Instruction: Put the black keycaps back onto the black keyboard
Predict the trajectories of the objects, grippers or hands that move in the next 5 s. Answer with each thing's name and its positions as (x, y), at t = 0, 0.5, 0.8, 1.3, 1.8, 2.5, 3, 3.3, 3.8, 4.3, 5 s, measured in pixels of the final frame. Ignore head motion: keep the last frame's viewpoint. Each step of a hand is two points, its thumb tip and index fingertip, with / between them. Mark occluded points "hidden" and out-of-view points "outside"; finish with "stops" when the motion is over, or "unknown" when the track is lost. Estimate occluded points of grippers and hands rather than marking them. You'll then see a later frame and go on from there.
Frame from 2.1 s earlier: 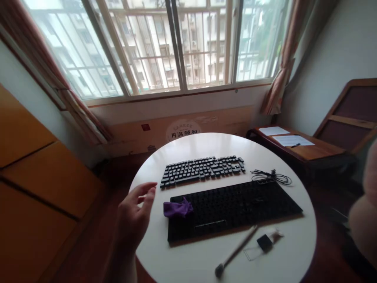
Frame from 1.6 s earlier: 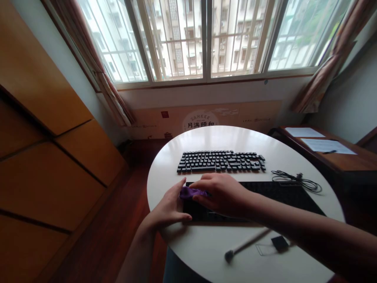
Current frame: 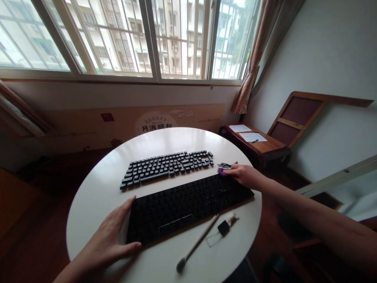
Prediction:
purple cleaning cloth: (223, 171) (156, 200) (145, 208) (234, 169) (130, 228) (179, 193) (199, 197) (243, 172) (128, 237) (149, 230) (171, 221)
right hand: (233, 176)/(223, 173) (169, 203)/(159, 206) (153, 213)/(145, 217) (240, 172)/(233, 171) (142, 230)/(141, 233) (191, 193)/(180, 196) (210, 198)/(202, 202) (252, 177)/(243, 178) (146, 237)/(145, 240) unknown

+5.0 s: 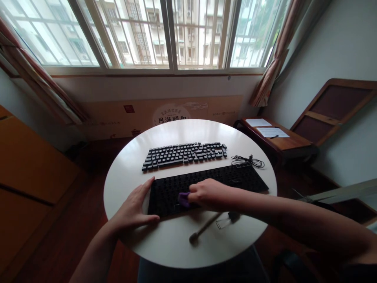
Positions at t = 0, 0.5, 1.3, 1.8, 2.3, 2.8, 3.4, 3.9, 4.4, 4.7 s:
purple cleaning cloth: (184, 200) (230, 166) (238, 176) (243, 183) (251, 186) (243, 207) (232, 235) (225, 226) (226, 220) (225, 215)
left hand: (156, 214)/(153, 178) (156, 213)/(153, 178) (154, 213)/(152, 178) (153, 211)/(151, 178) (152, 208)/(151, 179) (155, 211)/(154, 178) (169, 217)/(171, 204) (209, 239)/(220, 222) (202, 222)/(218, 210) (227, 225)/(229, 204)
right hand: (196, 200)/(195, 202) (228, 174)/(223, 176) unknown

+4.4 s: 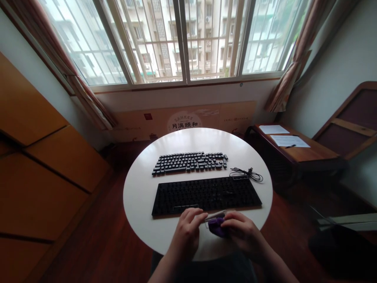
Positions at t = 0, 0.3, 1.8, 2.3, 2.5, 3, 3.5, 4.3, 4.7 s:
purple cleaning cloth: (217, 226) (212, 221) (145, 209) stops
black keycap: hidden hidden hidden (159, 157) (156, 156) (157, 185) (156, 187) (155, 187) hidden
left hand: (194, 224)/(208, 216) (210, 229)/(212, 212) (161, 156)/(160, 156) (163, 156)/(162, 155) (160, 155)/(160, 155) (159, 186)/(163, 183) (158, 188)/(162, 186) stops
right hand: (229, 228)/(222, 228) (218, 221)/(214, 220) unknown

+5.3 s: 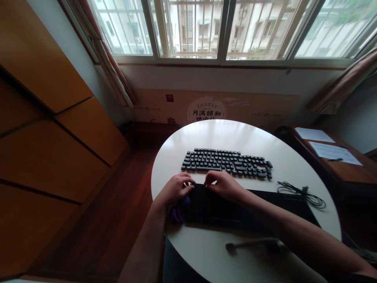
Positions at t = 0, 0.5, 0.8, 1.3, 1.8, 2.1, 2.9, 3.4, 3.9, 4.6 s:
black keycap: hidden hidden hidden hidden hidden (196, 147) (226, 173) (213, 185) stops
black keycap: hidden hidden hidden hidden hidden hidden (195, 141) (207, 185) stops
left hand: (193, 186)/(197, 185) (193, 188)/(196, 184) (192, 186)/(195, 181) (191, 183)/(193, 181) (183, 154)/(184, 157) (189, 145)/(187, 144) (197, 146)/(196, 145) (207, 186)/(210, 185) stops
right hand: (209, 186)/(207, 185) (205, 188)/(201, 185) (204, 187)/(198, 181) (200, 161)/(198, 161) (196, 149)/(197, 147) (195, 149)/(197, 148) (230, 176)/(225, 176) (219, 187)/(212, 186) (217, 187)/(209, 185) (215, 188)/(209, 188)

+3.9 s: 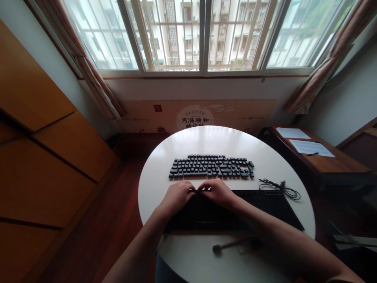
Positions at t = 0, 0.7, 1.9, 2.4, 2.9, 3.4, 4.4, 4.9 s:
black keycap: hidden hidden hidden (188, 156) (186, 153) (206, 190) (203, 191) (203, 192)
right hand: (203, 192)/(196, 191) (201, 193)/(196, 194) (201, 193)/(198, 195) (194, 155)/(190, 155) (187, 154)/(185, 154) (209, 193)/(204, 193) (206, 192)/(202, 189) (200, 180)/(197, 179)

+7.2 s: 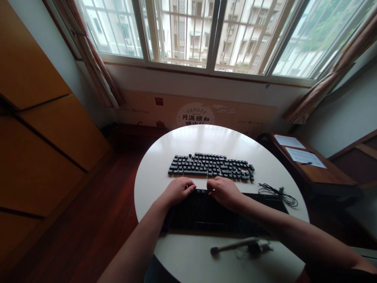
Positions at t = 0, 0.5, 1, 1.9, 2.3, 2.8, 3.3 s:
black keycap: (196, 154) (196, 154) (193, 151) (218, 189) (216, 191) stops
right hand: (212, 195)/(210, 191) (200, 151)/(196, 151) (195, 152)/(193, 151) (220, 192)/(215, 188) (218, 192)/(209, 186) (218, 192)/(210, 185) (208, 167)/(204, 166)

